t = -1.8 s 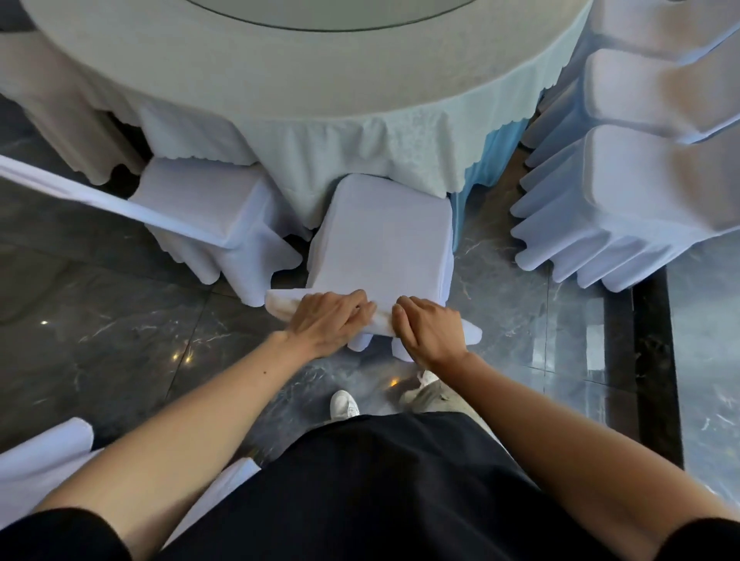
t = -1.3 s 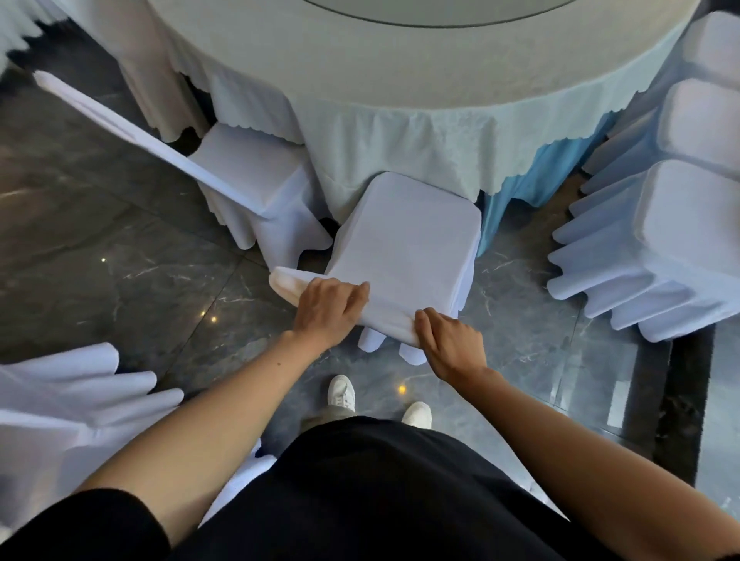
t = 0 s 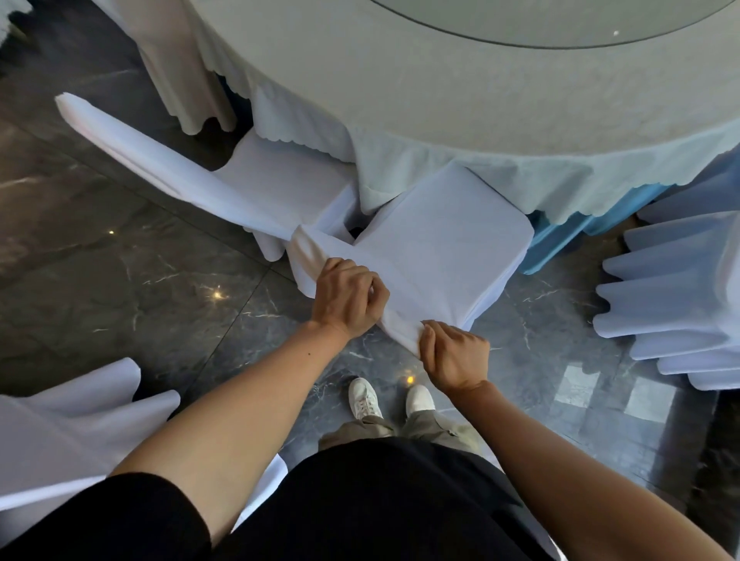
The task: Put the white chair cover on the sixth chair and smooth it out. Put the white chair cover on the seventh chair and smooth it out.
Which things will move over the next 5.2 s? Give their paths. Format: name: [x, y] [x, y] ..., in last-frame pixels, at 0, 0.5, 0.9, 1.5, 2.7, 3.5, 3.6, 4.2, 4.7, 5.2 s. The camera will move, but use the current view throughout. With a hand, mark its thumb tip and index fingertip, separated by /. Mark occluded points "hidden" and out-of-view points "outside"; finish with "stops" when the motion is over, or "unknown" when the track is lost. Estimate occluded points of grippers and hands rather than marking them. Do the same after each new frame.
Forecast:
lavender-white covered chair: [422, 260] [408, 270] [408, 265] [397, 256] [401, 262] [401, 262] [401, 262] hidden hidden hidden
left hand: [372, 278]/[364, 298] [371, 318]/[365, 336] [351, 294]/[347, 312] [321, 254]/[314, 278] [212, 283]/[210, 263] outside outside outside outside outside
right hand: [436, 319]/[428, 330] [414, 351]/[419, 353] [404, 327]/[412, 346] [365, 294]/[375, 317] [247, 275]/[249, 253] outside outside outside outside outside

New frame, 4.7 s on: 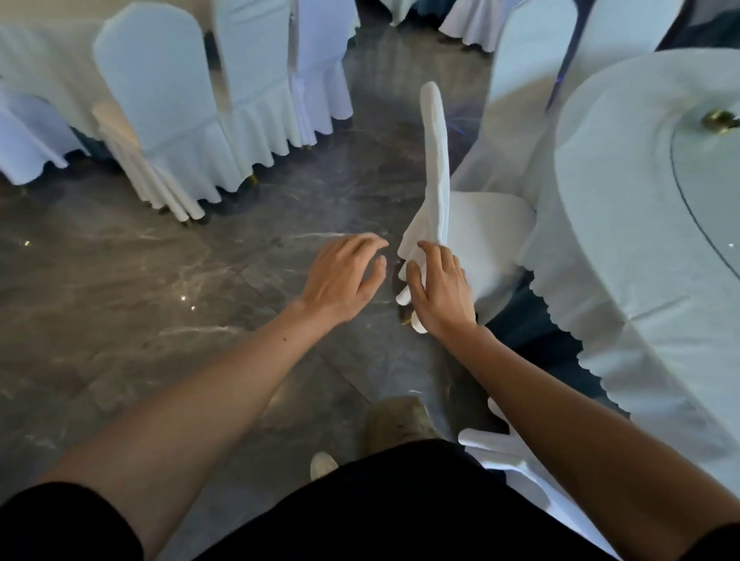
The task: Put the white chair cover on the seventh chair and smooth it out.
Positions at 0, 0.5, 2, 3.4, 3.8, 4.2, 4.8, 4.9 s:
white covered chair: [468, 237] [468, 237] [471, 223] [450, 230] [474, 229] [470, 230] [468, 242] [460, 235]
left hand: [381, 251]/[382, 238] [419, 134]/[423, 136] [435, 95]/[432, 101] [427, 57]/[424, 69] [449, 52]/[443, 68] [450, 55]/[441, 65] [451, 30]/[457, 50] [455, 19]/[461, 37]
right hand: [415, 257]/[422, 242] [442, 149]/[452, 144] [442, 113]/[433, 141] [412, 83]/[401, 94] [436, 84]/[425, 95] [432, 80]/[420, 91] [458, 45]/[464, 58] [464, 32]/[474, 43]

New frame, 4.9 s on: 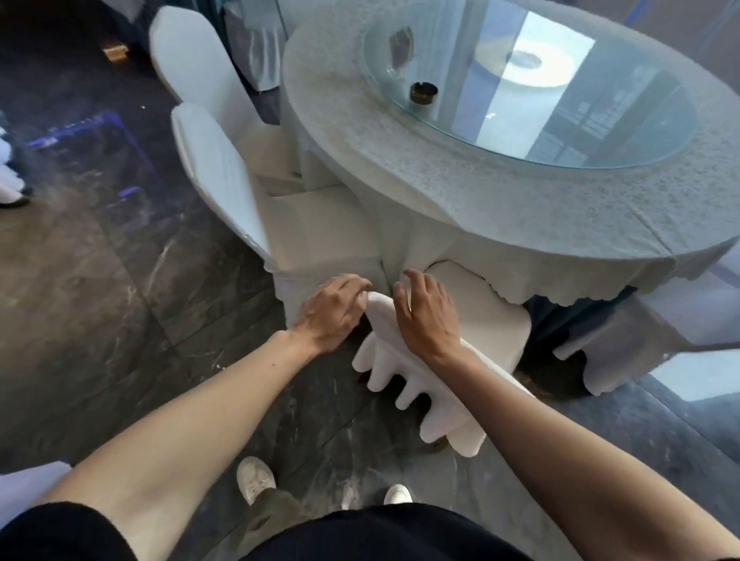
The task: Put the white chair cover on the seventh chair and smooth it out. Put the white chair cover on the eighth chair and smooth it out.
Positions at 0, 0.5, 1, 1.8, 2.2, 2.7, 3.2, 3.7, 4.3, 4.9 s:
white covered chair: [295, 226] [295, 226] [295, 226] [288, 201] [286, 201] [290, 222] [290, 250] [292, 249] [320, 235] [317, 240]
left hand: [364, 291]/[367, 286] [145, 235]/[165, 230] [112, 166]/[134, 164] [168, 122]/[192, 127] [175, 125]/[188, 125] [185, 181]/[194, 176] [186, 217]/[198, 228] [198, 215]/[198, 228] [256, 184]/[252, 194] [255, 203]/[245, 210]
right hand: [399, 286]/[405, 274] [191, 244]/[209, 233] [151, 163]/[173, 160] [171, 133]/[190, 144] [179, 138]/[195, 148] [187, 187]/[208, 203] [200, 242]/[226, 252] [222, 231]/[226, 250] [282, 206]/[288, 224] [281, 216]/[282, 235]

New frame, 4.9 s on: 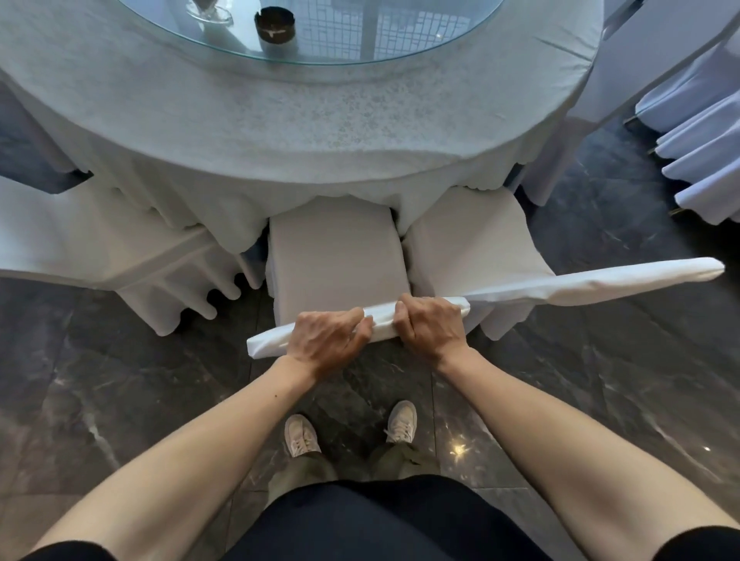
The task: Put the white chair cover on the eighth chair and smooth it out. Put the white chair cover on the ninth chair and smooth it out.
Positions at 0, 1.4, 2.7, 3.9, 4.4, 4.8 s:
white covered chair: [121, 245] [121, 245] [121, 245] [130, 231] [129, 245] [153, 272]
left hand: [369, 314]/[352, 331] [319, 314]/[320, 300] outside outside outside outside
right hand: [402, 300]/[412, 316] [341, 294]/[346, 294] outside outside outside outside

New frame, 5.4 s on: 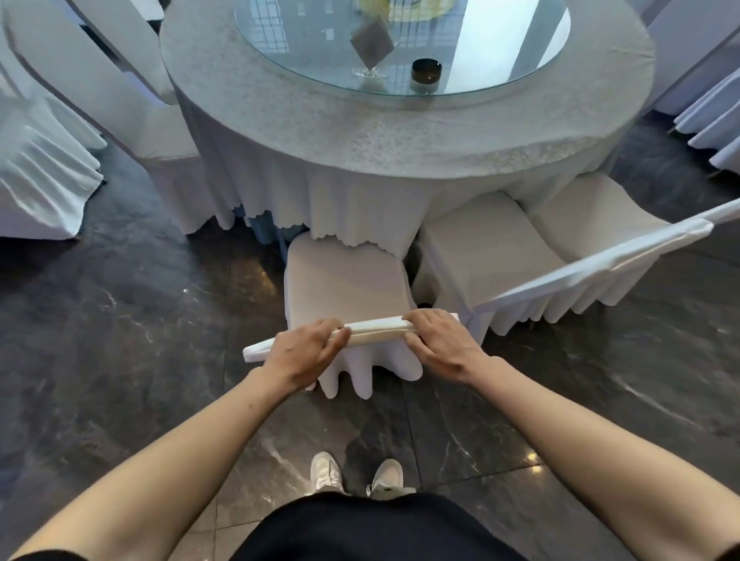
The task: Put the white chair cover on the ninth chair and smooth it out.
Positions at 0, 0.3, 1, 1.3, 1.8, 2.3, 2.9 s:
white covered chair: [347, 303] [336, 309] [341, 283] [375, 276] [414, 278] [427, 272] [435, 280]
left hand: [343, 327]/[340, 329] [342, 352]/[340, 346] [378, 326]/[367, 334] [422, 308]/[410, 317] [458, 325]/[441, 314] [462, 323]/[444, 310] [465, 339]/[443, 326]
right hand: [401, 331]/[400, 323] [369, 330]/[377, 343] [414, 305]/[412, 314] [451, 287]/[448, 299] [474, 288]/[476, 304] [475, 286]/[480, 302] [478, 299]/[488, 315]

